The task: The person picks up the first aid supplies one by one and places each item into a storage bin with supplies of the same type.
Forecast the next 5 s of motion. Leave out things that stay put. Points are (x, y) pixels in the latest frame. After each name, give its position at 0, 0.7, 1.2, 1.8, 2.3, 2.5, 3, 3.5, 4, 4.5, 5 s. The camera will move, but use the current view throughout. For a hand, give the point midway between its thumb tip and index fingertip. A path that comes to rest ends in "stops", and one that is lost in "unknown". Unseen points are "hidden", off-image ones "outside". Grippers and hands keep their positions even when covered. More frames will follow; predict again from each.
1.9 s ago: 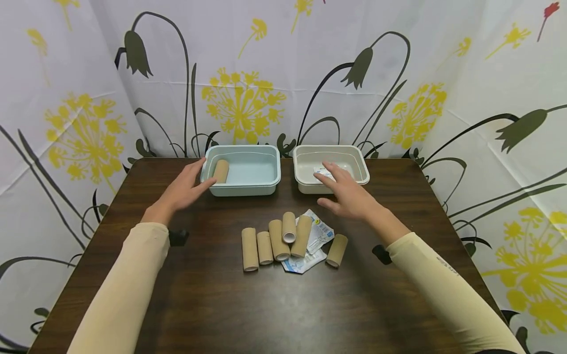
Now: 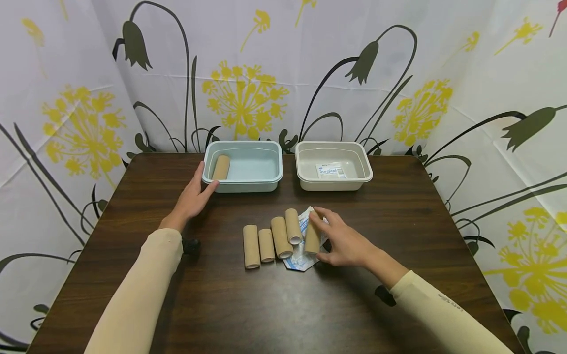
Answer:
cardboard tube: (314, 232) (301, 203) (271, 173) (261, 167) (260, 167) (266, 166) stops
right hand: (301, 233) (292, 204) (262, 173) (250, 169) (253, 174) (257, 179) (294, 200) (324, 237) (325, 249) (325, 249) (327, 244)

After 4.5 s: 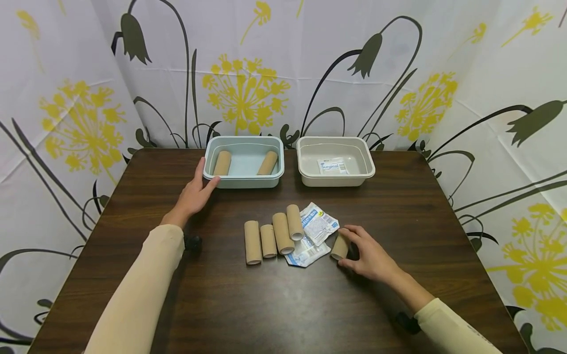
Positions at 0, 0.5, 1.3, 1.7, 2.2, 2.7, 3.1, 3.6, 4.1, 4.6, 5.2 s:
short cardboard tube: (340, 245) (343, 240) (311, 198) (286, 178) (266, 168) (263, 167) (257, 168) (231, 170) stops
right hand: (327, 245) (329, 240) (299, 198) (274, 179) (255, 168) (251, 169) (249, 172) (244, 180) (263, 188) (287, 215) (287, 222)

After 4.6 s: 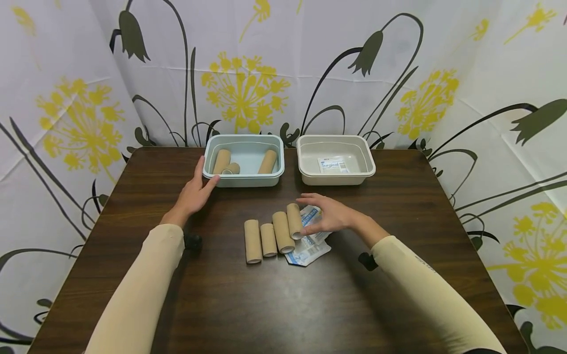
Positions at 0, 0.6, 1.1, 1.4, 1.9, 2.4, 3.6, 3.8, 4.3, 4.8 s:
cardboard tube with white interior: (294, 221) (294, 221) (295, 223) (295, 223) (295, 216) (286, 193) (257, 162) (244, 164) stops
right hand: (287, 215) (287, 222) (288, 223) (287, 223) (286, 217) (277, 196) (252, 168) (249, 176) (247, 189) (270, 224)

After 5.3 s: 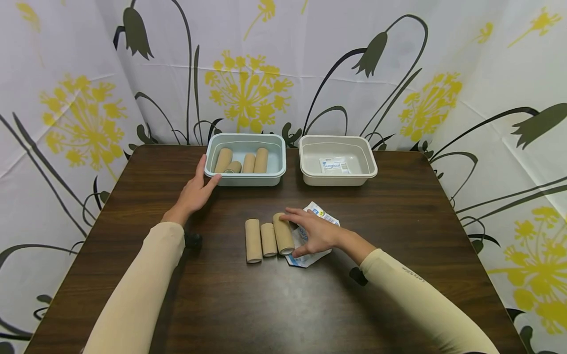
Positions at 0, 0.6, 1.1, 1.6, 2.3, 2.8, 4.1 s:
wide cardboard tube: (283, 233) (284, 234) (284, 235) (285, 219) (280, 163) (275, 153) (273, 161)
right hand: (275, 234) (275, 234) (275, 235) (276, 220) (270, 166) (266, 157) (253, 212)

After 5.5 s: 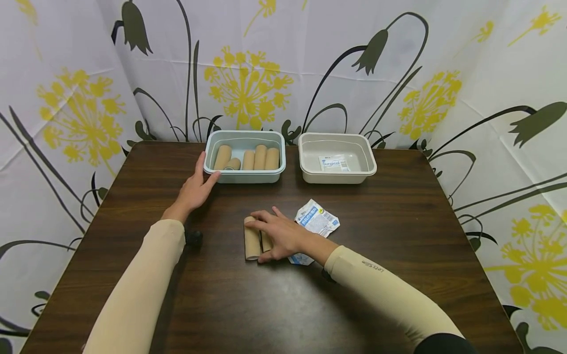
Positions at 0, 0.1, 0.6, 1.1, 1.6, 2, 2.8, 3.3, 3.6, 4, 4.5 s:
long cardboard tube: (252, 239) (252, 239) (252, 236) (253, 210) (261, 170) (259, 159) (249, 155) stops
right hand: (242, 240) (241, 240) (241, 238) (243, 212) (250, 172) (248, 161) (251, 168) (252, 196) (255, 224) (258, 236) (257, 237)

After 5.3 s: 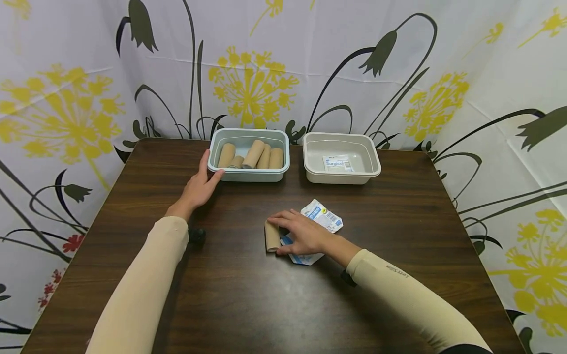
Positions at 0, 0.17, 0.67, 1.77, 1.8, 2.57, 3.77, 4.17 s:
short cardboard tube: (272, 236) (273, 230) (272, 200) (268, 154) stops
right hand: (262, 233) (263, 229) (262, 201) (260, 158) (259, 158) (276, 177) (305, 227) (308, 227)

